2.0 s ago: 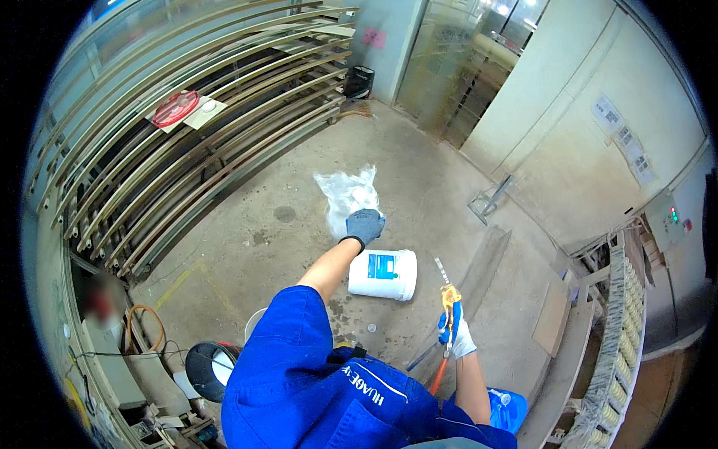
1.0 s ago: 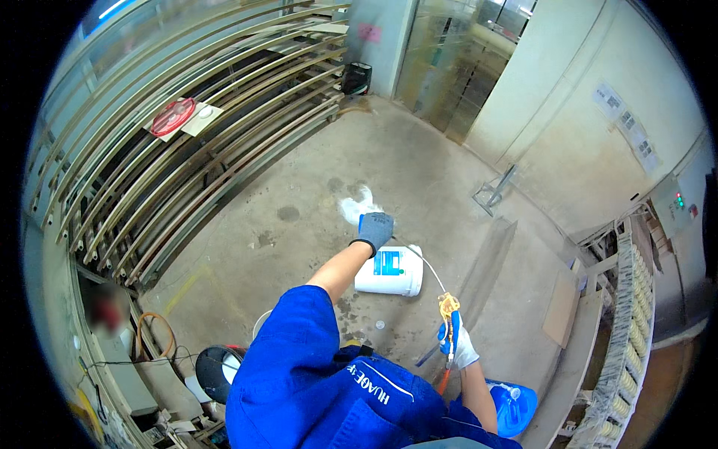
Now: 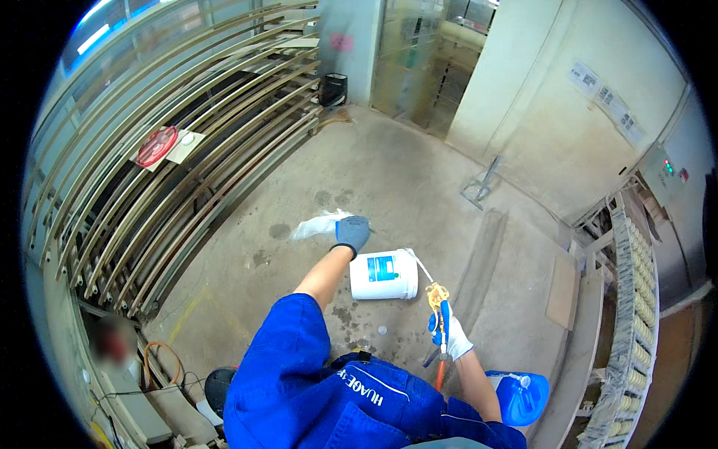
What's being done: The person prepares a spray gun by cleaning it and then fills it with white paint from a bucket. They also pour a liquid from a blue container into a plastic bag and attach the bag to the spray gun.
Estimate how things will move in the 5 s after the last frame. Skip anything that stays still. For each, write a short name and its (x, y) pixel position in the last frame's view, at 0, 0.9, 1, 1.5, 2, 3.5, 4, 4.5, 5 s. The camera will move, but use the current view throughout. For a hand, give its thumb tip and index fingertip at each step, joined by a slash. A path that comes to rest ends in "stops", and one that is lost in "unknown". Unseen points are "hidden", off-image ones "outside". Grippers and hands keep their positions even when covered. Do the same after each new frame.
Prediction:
white mesh filter cloth: (319, 224) (326, 214) (310, 234) (349, 247) (393, 268) (460, 291) (482, 316) (486, 350) (488, 423)
yellow air blow gun with orange hose: (436, 297) (440, 297) (428, 301) (445, 316) (420, 369) (406, 362) stops
left hand: (364, 226)/(360, 227) (353, 227)/(351, 228) (353, 229)/(350, 231) (364, 221)/(364, 229) (380, 239)/(389, 238) (416, 279)/(419, 268) (471, 290)/(489, 230) (493, 326)/(502, 316) (474, 347)/(488, 317)
right hand: (448, 302)/(434, 319) (444, 304)/(431, 322) (439, 307)/(428, 326) (444, 321)/(439, 329) (437, 341)/(452, 338) (510, 299)/(500, 296) (487, 305)/(485, 307) (521, 374)/(520, 372) (504, 428)/(506, 414)

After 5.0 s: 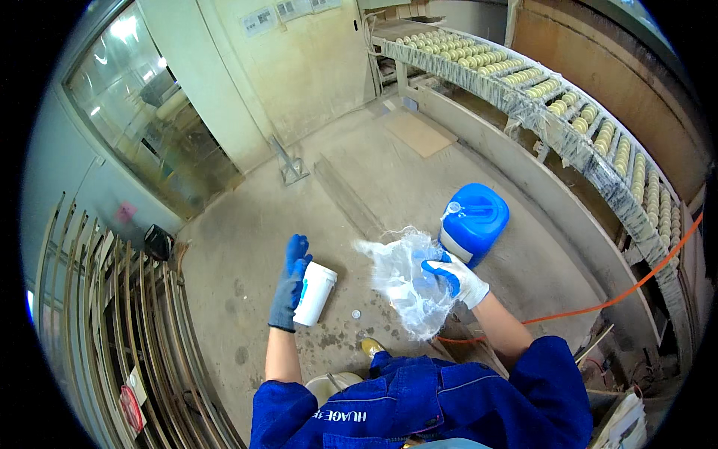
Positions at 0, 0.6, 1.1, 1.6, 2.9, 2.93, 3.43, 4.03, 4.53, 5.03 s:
white mesh filter cloth: (411, 278) (494, 307) (474, 293) (456, 297) (444, 324) (445, 325) (458, 318) (494, 335) (526, 364) (577, 392)
left hand: (307, 265)/(304, 238) (466, 282)/(474, 263) (448, 260)/(453, 255) (428, 269)/(434, 266) (456, 297)/(455, 285) (456, 297)/(454, 286) (461, 293)/(473, 273) (498, 309)/(496, 300) (544, 353)/(543, 346) (587, 380)/(581, 377)
right hand: (426, 265)/(416, 256) (516, 281)/(503, 267) (514, 287)/(510, 281) (496, 283)/(494, 283) (457, 306)/(455, 291) (459, 304)/(457, 291) (468, 288)/(470, 286) (513, 304)/(514, 303) (553, 364)/(558, 364) outside

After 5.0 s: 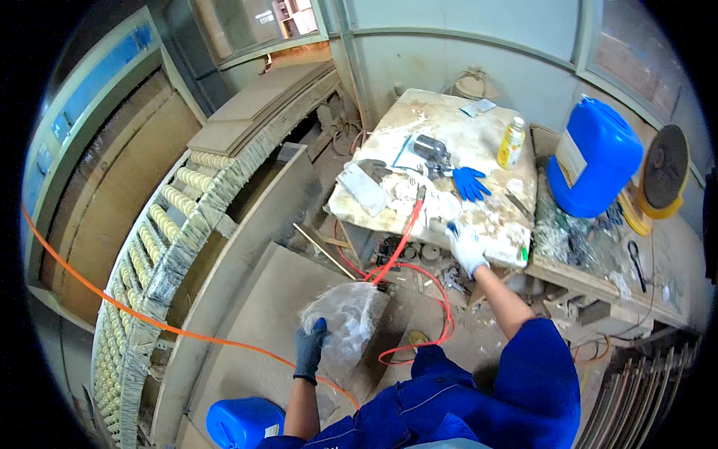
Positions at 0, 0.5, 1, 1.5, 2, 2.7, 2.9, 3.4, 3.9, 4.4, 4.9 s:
white mesh filter cloth: (342, 320) (332, 313) (286, 338) (295, 335) (277, 385) (280, 413) (286, 438) outside outside outside outside
metal spray gun with cup and red hose: (431, 157) (448, 159) (443, 134) (322, 328) (303, 371) (306, 399) (307, 420) outside outside outside outside
left hand: (324, 321)/(326, 322) (317, 335)/(319, 338) (282, 357)/(279, 353) (275, 369)/(273, 361) (273, 410)/(274, 409) (287, 421)/(288, 414) (290, 442)/(287, 425) outside outside outside outside
right hand: (448, 232)/(453, 226) (428, 179)/(448, 182) (426, 164)/(432, 155) (354, 349)/(331, 332) (329, 379)/(326, 387) (328, 395)/(319, 397) (340, 415)/(307, 403) (350, 438)/(309, 431) outside outside outside

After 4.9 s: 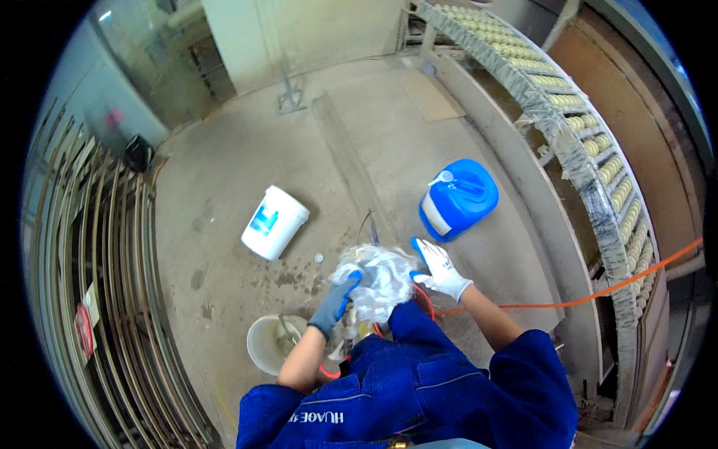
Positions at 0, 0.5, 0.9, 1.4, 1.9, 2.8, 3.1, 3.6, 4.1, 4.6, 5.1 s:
white mesh filter cloth: (377, 278) (392, 338) (426, 371) (397, 363) (394, 373) (401, 351) (402, 350) (398, 352) (380, 320) (349, 290) (384, 295)
metal spray gun with cup and red hose: (368, 287) (379, 337) (381, 342) (383, 348) (387, 348) (393, 347) (396, 348) (389, 351) (368, 321) (337, 295) (375, 297)
blue plastic jerrycan: (459, 199) (459, 199) (459, 199) (459, 199) (469, 299) (475, 299) (475, 299) (475, 299) (473, 298) (470, 300) (463, 301)
translucent white screw cap: (447, 176) (447, 176) (447, 176) (447, 176) (447, 176) (461, 292) (453, 291) (488, 288) (492, 291) (494, 293) (482, 292)
left hand: (356, 277)/(363, 275) (385, 329)/(360, 302) (428, 352)/(425, 330) (389, 359)/(388, 329) (391, 370)/(399, 344) (390, 345)/(386, 321) (388, 346)/(389, 323) (385, 346)/(381, 327) (364, 315)/(360, 305) (333, 292)/(325, 281) (371, 295)/(357, 280)
right hand: (414, 278)/(419, 243) (438, 272)/(441, 254) (332, 341)/(315, 323) (468, 286)/(476, 279) (483, 291)/(486, 298) (463, 288)/(460, 292) (460, 284)/(460, 288) (489, 284)/(484, 284) (481, 306)/(490, 290) (487, 307)/(493, 294) (478, 308)/(484, 293)

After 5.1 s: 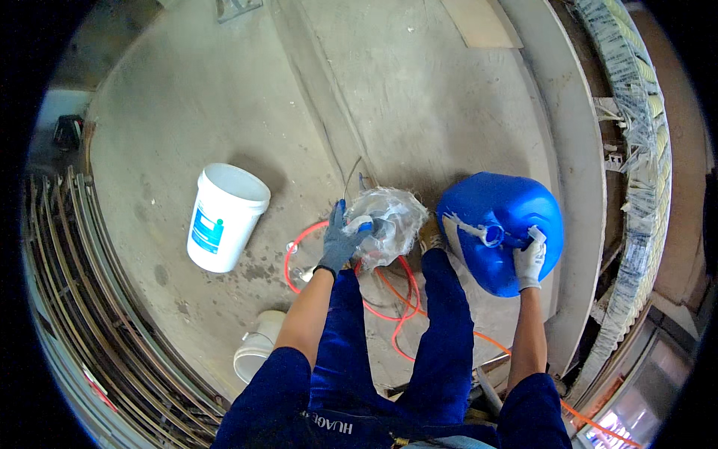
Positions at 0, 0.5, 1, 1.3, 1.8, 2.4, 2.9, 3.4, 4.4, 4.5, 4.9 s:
white mesh filter cloth: (386, 224) (392, 214) (380, 203) (372, 211) (363, 210) (357, 205) (355, 202) stops
metal spray gun with cup and red hose: (372, 229) (386, 219) (379, 216) (371, 220) (361, 220) (354, 217) stops
blue plastic jerrycan: (500, 232) (481, 222) (465, 214) (448, 214) (431, 212) (421, 208) stops
translucent white screw cap: (536, 235) (481, 214) (453, 202) (419, 202) (399, 202) (383, 199) stops
left hand: (367, 228)/(341, 204) (380, 218)/(355, 199) (373, 215)/(347, 197) (368, 221)/(342, 202) (359, 218)/(335, 201) (353, 214)/(331, 197) stops
right hand: (521, 246)/(532, 228) (469, 236)/(478, 209) (451, 213)/(449, 202) (421, 226)/(425, 207) (402, 225)/(406, 208) (390, 217)/(394, 203) (384, 213)/(391, 211) (384, 215)/(389, 207) (385, 219)/(390, 206) (385, 220)/(391, 206) (387, 212)/(391, 207)

